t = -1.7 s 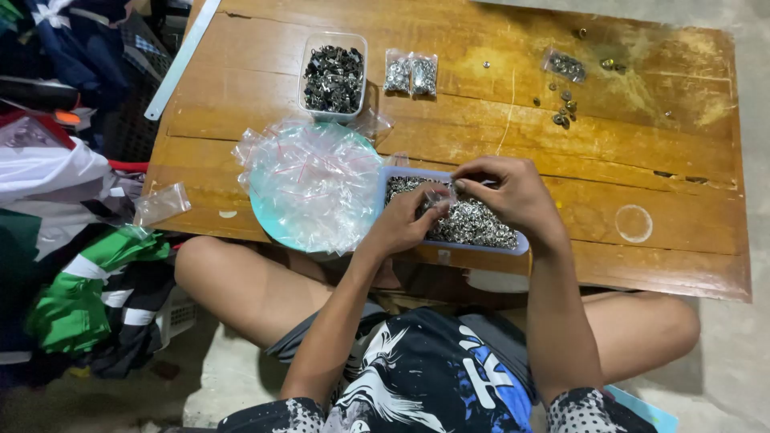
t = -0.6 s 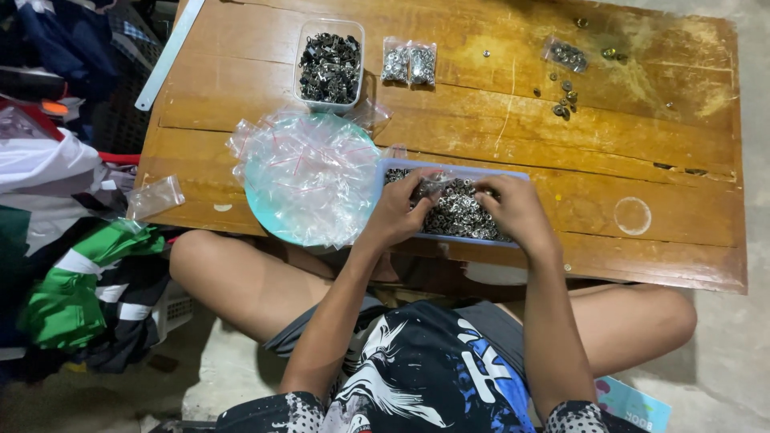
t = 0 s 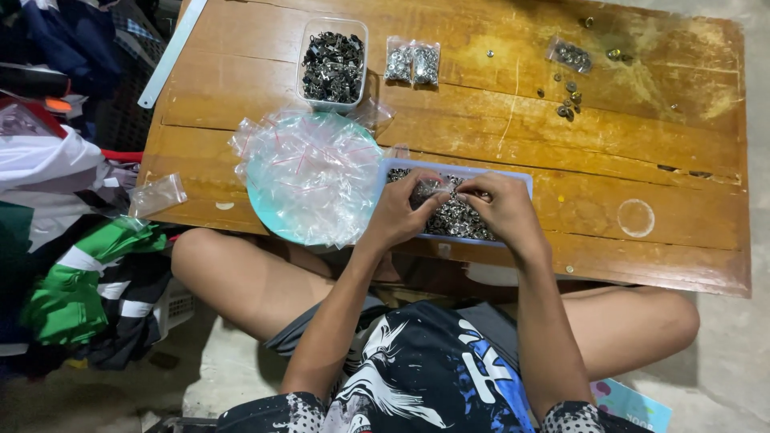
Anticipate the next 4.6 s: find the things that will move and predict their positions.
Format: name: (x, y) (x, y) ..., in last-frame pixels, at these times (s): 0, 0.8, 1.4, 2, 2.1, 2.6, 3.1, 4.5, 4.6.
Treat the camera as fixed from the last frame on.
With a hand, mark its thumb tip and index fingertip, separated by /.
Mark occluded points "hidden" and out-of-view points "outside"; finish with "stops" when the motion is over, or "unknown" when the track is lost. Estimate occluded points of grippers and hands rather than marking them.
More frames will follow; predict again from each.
left hand: (449, 195)/(445, 179) (448, 207)/(450, 183) (451, 197)/(447, 179) (449, 199)/(451, 181) (450, 203)/(453, 184) (446, 205)/(451, 188) stops
right hand: (463, 199)/(456, 190) (453, 183)/(437, 165) (461, 221)/(453, 202) (470, 187)/(462, 177) (463, 186)/(454, 174) (455, 186)/(438, 175) (465, 179)/(459, 163) (455, 197)/(449, 187) (456, 194)/(450, 185)

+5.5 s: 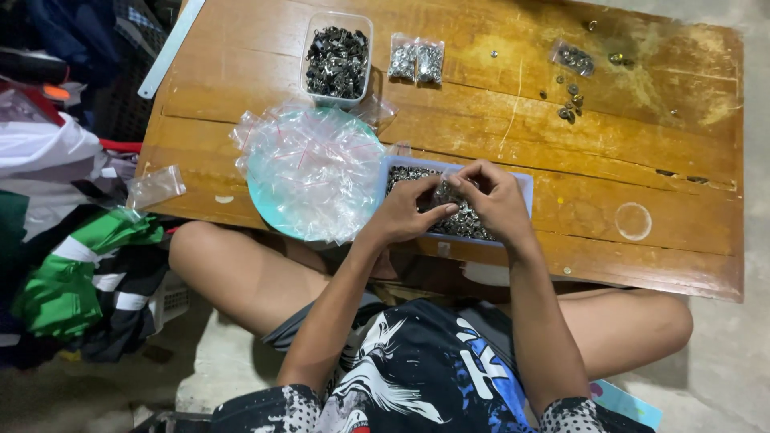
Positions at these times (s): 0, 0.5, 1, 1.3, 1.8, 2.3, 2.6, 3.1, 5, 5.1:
small zip bag filled with silver snap fasteners: (445, 190) (451, 193) (449, 195) (447, 194) (444, 191) (443, 184) (468, 120) (468, 58) (479, 72) (479, 72)
left hand: (462, 208)/(453, 191) (461, 214)/(457, 192) (459, 216)/(455, 195) (455, 210)/(451, 193) (450, 207)/(448, 192) (457, 196)/(455, 183) (444, 178)/(441, 150) (442, 169)/(444, 142) (406, 130)/(410, 126) (408, 127)/(414, 119)
right hand: (451, 180)/(452, 180) (458, 179)/(460, 175) (459, 179)/(458, 176) (465, 193)/(459, 179) (453, 187)/(451, 178) (453, 181)/(449, 172) (479, 102)/(475, 96) (475, 33)/(472, 34) unknown

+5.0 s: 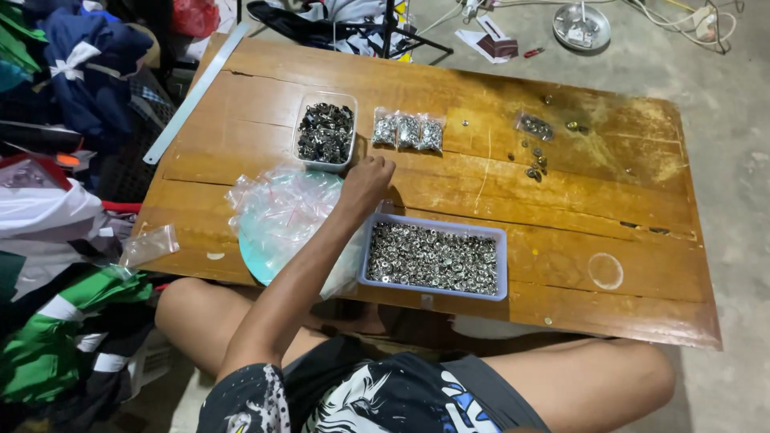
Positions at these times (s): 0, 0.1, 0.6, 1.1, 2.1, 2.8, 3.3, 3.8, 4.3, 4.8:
left hand: (384, 176)/(387, 172) (386, 174)/(390, 167) (421, 226)/(425, 228) (434, 239)/(436, 231) (425, 229)/(424, 231) (416, 218)/(417, 210) (413, 222)/(407, 202) (406, 221)/(416, 214) (426, 239)/(424, 207) (433, 258)/(444, 224)

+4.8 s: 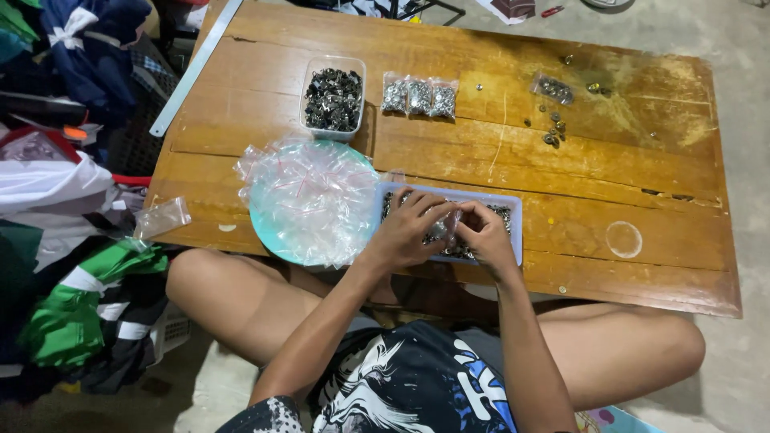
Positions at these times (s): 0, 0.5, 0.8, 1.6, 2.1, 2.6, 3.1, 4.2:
small clear zip bag: (443, 226) (438, 226) (430, 218) (429, 209) (430, 211) (435, 218) (437, 223) (421, 210)
left hand: (445, 240)/(457, 205) (445, 241)/(456, 210) (447, 233)/(448, 201) (443, 226)/(439, 192) (443, 227)/(440, 192) (446, 235)/(445, 202) (449, 242)/(448, 205) (441, 225)/(433, 192)
right hand: (451, 223)/(454, 212) (445, 227)/(450, 205) (465, 209)/(464, 199) (464, 231)/(447, 214) (472, 228)/(460, 214) (465, 224)/(459, 213) (470, 222)/(461, 211) (472, 227)/(468, 212)

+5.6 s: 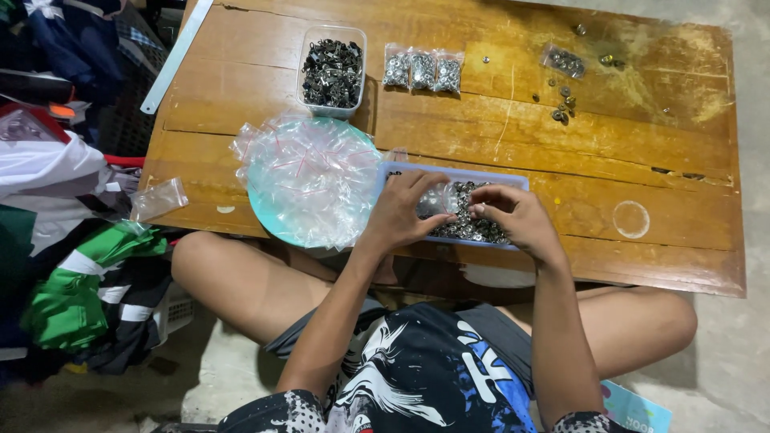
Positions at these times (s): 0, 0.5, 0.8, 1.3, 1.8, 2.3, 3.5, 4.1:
right hand: (475, 211)/(471, 192) (462, 206)/(462, 180) (488, 193)/(486, 179) (440, 215)/(447, 187) (458, 207)/(448, 183) (483, 209)/(471, 190) (468, 214)/(459, 205) (458, 197)/(450, 189)

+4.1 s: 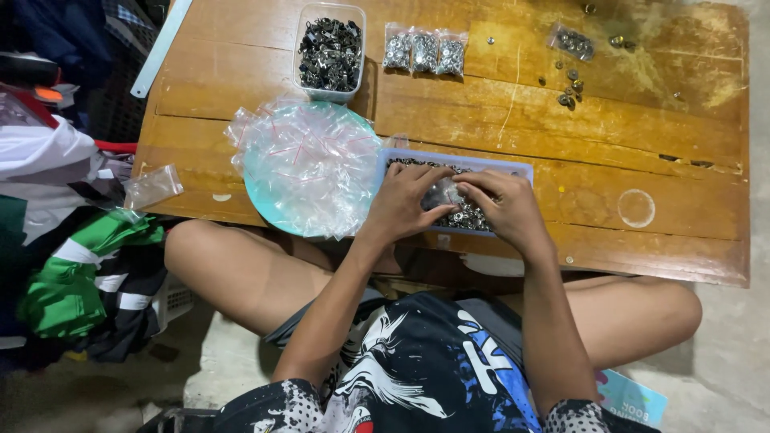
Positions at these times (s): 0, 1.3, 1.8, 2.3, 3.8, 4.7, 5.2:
small clear zip bag: (442, 194) (439, 187) (440, 196) (432, 179) (443, 186) stops
left hand: (455, 209)/(456, 172) (456, 205)/(452, 168) (455, 210)/(453, 174) (450, 191)/(443, 160) (452, 200)/(449, 169) stops
right hand: (460, 186)/(452, 178) (480, 192)/(474, 180) (460, 192)/(455, 178) (473, 183)/(464, 166) (480, 190)/(473, 171) (480, 191)/(484, 173) (470, 192)/(463, 184)

